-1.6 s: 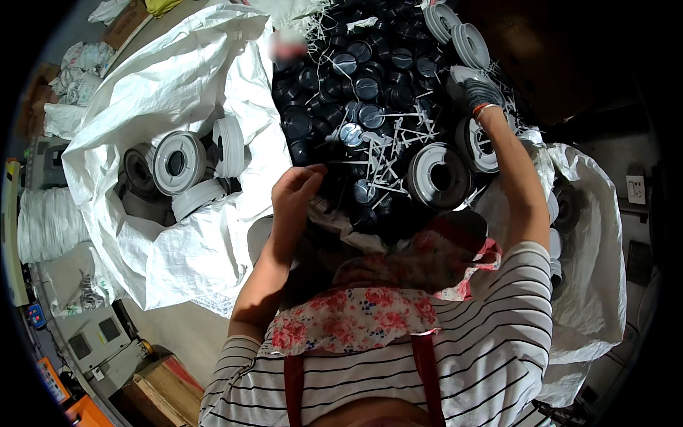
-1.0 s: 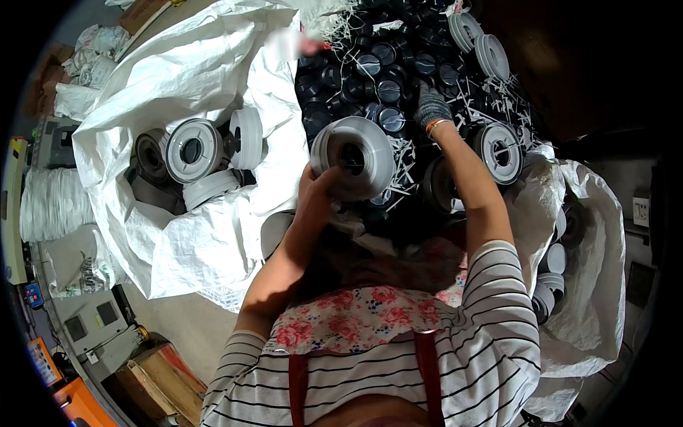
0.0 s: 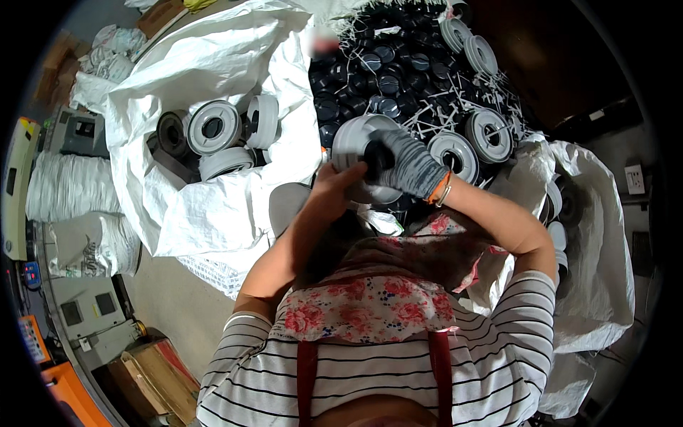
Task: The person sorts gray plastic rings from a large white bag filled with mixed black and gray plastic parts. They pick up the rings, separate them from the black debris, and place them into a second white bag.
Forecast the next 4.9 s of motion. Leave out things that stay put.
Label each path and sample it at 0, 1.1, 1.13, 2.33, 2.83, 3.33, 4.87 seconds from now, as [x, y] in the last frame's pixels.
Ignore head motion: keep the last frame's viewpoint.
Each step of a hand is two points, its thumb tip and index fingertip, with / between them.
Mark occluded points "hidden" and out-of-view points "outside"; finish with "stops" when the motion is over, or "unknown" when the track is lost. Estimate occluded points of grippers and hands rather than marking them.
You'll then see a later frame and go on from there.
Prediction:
gray plastic ring: [366, 158] [208, 102] [208, 104] [236, 101] stops
gray plastic ring: [488, 135] [491, 132] [486, 126] [353, 145] [354, 146] [318, 138] [230, 125]
gray plastic ring: [452, 159] [452, 159] [452, 159] [452, 159] [452, 159] [452, 159] [350, 137]
black plastic cap: [378, 157] [211, 99] [212, 98] [235, 108] [235, 108] [235, 108] hidden
black plastic cap: hidden hidden hidden [361, 145] [370, 147] [344, 160] [231, 126]
left hand: [359, 166]/[364, 160] [288, 123]/[276, 109] [299, 129]/[292, 116] [338, 150]/[347, 148] [359, 173]/[353, 162] [333, 176]/[312, 147] [339, 148]/[346, 143]
right hand: [368, 164]/[374, 138] [473, 132]/[481, 125] [468, 125]/[477, 116] [359, 161]/[354, 131] [363, 149]/[366, 155] [375, 164]/[373, 155] [361, 155]/[360, 114]

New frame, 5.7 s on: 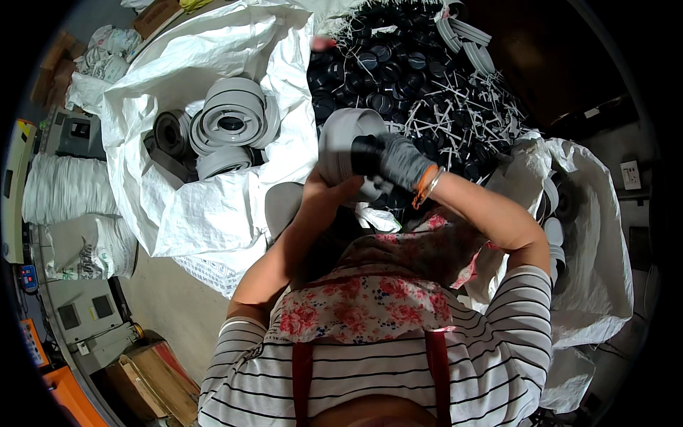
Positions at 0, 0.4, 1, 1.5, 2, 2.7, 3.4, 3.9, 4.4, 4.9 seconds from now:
gray plastic ring: [352, 153] [334, 150] [173, 127] [167, 148] stops
gray plastic ring: [478, 58] [478, 58] [479, 46] [466, 34] [434, 130] [426, 167] stops
gray plastic ring: [448, 34] [448, 34] [448, 34] [448, 34] [448, 34] [444, 52] [411, 109] stops
gray plastic ring: [470, 32] [470, 32] [470, 32] [471, 29] [384, 104] [373, 120] [342, 102] [344, 147] [325, 154] [184, 119]
black plastic cap: [366, 155] [348, 157] hidden hidden hidden hidden hidden hidden hidden hidden
black plastic cap: hidden hidden hidden hidden hidden hidden [405, 72] [355, 148] [340, 157] [177, 122]
left hand: [355, 176]/[353, 166] [351, 182]/[348, 167] [212, 127]/[179, 131] [331, 123]/[318, 97] [341, 122]/[327, 118] [375, 160]/[378, 125] [357, 112]/[351, 108] [327, 153]/[336, 149] [332, 181]/[324, 167] [222, 128]/[181, 121]
right hand: [359, 166]/[363, 142] [361, 170]/[360, 169] [442, 57]/[463, 39] [462, 47]/[484, 40] [437, 84]/[436, 73] [443, 82]/[445, 79] [403, 76]/[404, 65] [353, 163]/[347, 121] [330, 162]/[342, 152] [377, 137]/[385, 116]

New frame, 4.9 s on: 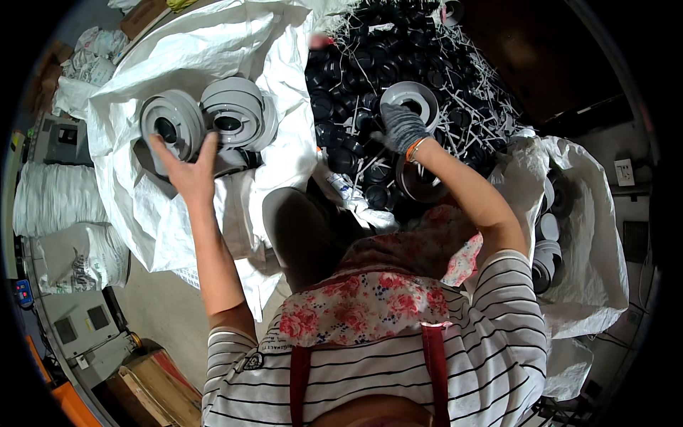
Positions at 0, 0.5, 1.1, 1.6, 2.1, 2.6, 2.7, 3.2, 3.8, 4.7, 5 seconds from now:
gray plastic ring: [424, 176] [424, 176] [424, 176] [424, 176] [424, 176] [424, 176] [424, 176] [424, 176] [425, 148] [418, 171] [420, 175]
gray plastic ring: [410, 108] [344, 131] [344, 134] [341, 154] [326, 161] [325, 168] [324, 177] [240, 135] [198, 93] stops
black plastic cap: hidden hidden [408, 89] [349, 153] [340, 160] [337, 165] [338, 176] [228, 132] hidden hidden hidden
black plastic cap: hidden hidden hidden hidden hidden hidden hidden hidden hidden [406, 116] [419, 104]
left hand: [216, 135]/[170, 129] [329, 144]/[339, 142] [342, 138]/[348, 139] [328, 163]/[334, 154] [333, 178]/[328, 172] [328, 187]/[329, 184] [323, 185]/[329, 186] [264, 171]/[240, 139] [213, 102]/[202, 92] [395, 181]/[386, 175] [403, 180]/[395, 179]
right hand: [375, 138]/[382, 116] [356, 153]/[357, 135] [399, 98]/[410, 83] [351, 173]/[339, 145] [342, 181]/[348, 156] [334, 184]/[338, 152] [343, 193]/[336, 158] [359, 180]/[365, 161] [413, 167]/[411, 141] [404, 120]/[404, 110] [433, 94]/[442, 87]

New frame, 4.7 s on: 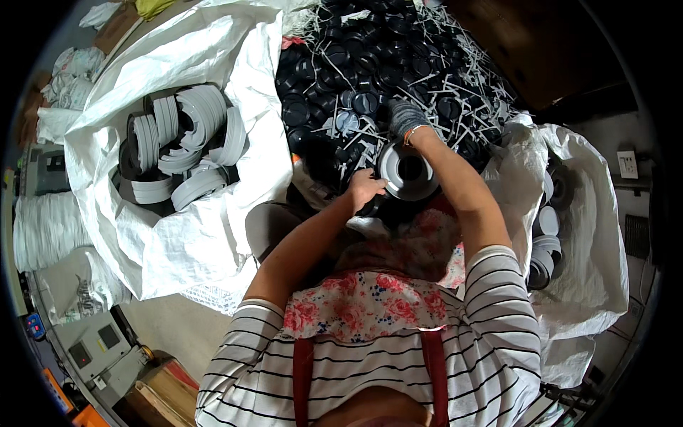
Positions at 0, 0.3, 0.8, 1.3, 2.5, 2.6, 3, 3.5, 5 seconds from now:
gray plastic ring: [408, 169] [410, 174] [351, 160] [329, 180] [307, 179] [280, 171] [200, 168] [244, 174] [244, 174]
gray plastic ring: hidden hidden hidden hidden hidden hidden [479, 27] [390, 26] [305, 145]
black plastic cap: [393, 109] [404, 98] [376, 152] [339, 169] [337, 181] [310, 178] [201, 168] [242, 170] [242, 170]
left hand: [384, 182]/[375, 175] [391, 181]/[384, 179] [342, 187]/[342, 171] [314, 203]/[325, 186] [316, 229]/[293, 203] [292, 221]/[263, 196] [233, 174]/[222, 168] [297, 135]/[297, 136] [318, 152]/[318, 145]
right hand: [390, 115]/[389, 103] [418, 89]/[428, 79] [385, 148]/[382, 137] [344, 190]/[342, 152] [314, 205]/[293, 187] [315, 191]/[297, 181] [379, 109]/[393, 98] [412, 69]/[419, 39] [393, 92]/[390, 66]

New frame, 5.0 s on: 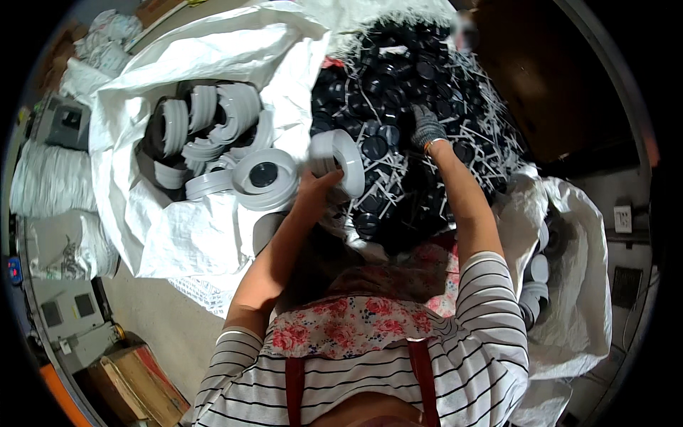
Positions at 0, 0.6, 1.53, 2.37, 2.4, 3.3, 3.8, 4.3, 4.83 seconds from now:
gray plastic ring: [336, 163] [352, 164] [314, 204] [175, 172] [183, 172] [122, 213] hidden hidden hidden
black plastic cap: [416, 111] [356, 159] [332, 196] [170, 170] [178, 172] [122, 215] hidden hidden hidden
large white woven bag: [205, 144] [205, 144] [205, 144] [205, 144] [205, 144] [149, 207] [177, 195] [179, 185] [185, 165]
gray plastic ring: hidden hidden hidden hidden hidden [112, 171] [112, 171] [198, 164] [210, 107]
left hand: [342, 173]/[341, 166] [346, 185]/[346, 177] [329, 230]/[320, 208] [186, 197]/[131, 197] [179, 207]/[125, 214] [57, 271]/[42, 255] [80, 312]/[48, 314] [201, 204]/[170, 182] [240, 130]/[201, 127]
right hand: [415, 131]/[417, 106] [363, 179]/[364, 154] [327, 217]/[345, 181] [304, 157]/[319, 161] [302, 158]/[323, 156] [195, 183]/[207, 168] [256, 228]/[255, 214] [285, 231]/[293, 214] [276, 213]/[277, 193]

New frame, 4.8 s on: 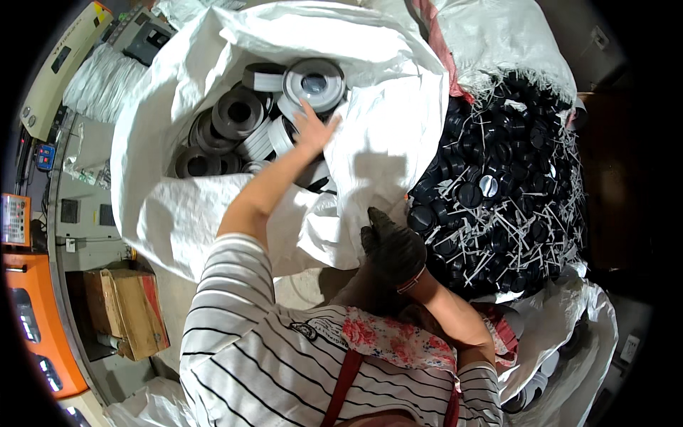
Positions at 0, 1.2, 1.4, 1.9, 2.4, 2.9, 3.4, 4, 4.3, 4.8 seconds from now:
large white woven bag: [277, 139] [283, 172] stops
left hand: [339, 120]/[298, 101] [483, 230]/[481, 222] [495, 287]/[497, 276] [488, 280]/[489, 268] [485, 281]/[486, 271] stops
right hand: [365, 231]/[372, 210] [462, 297]/[462, 283] [473, 287]/[474, 272] [443, 295]/[440, 277] [450, 307]/[447, 285] stops

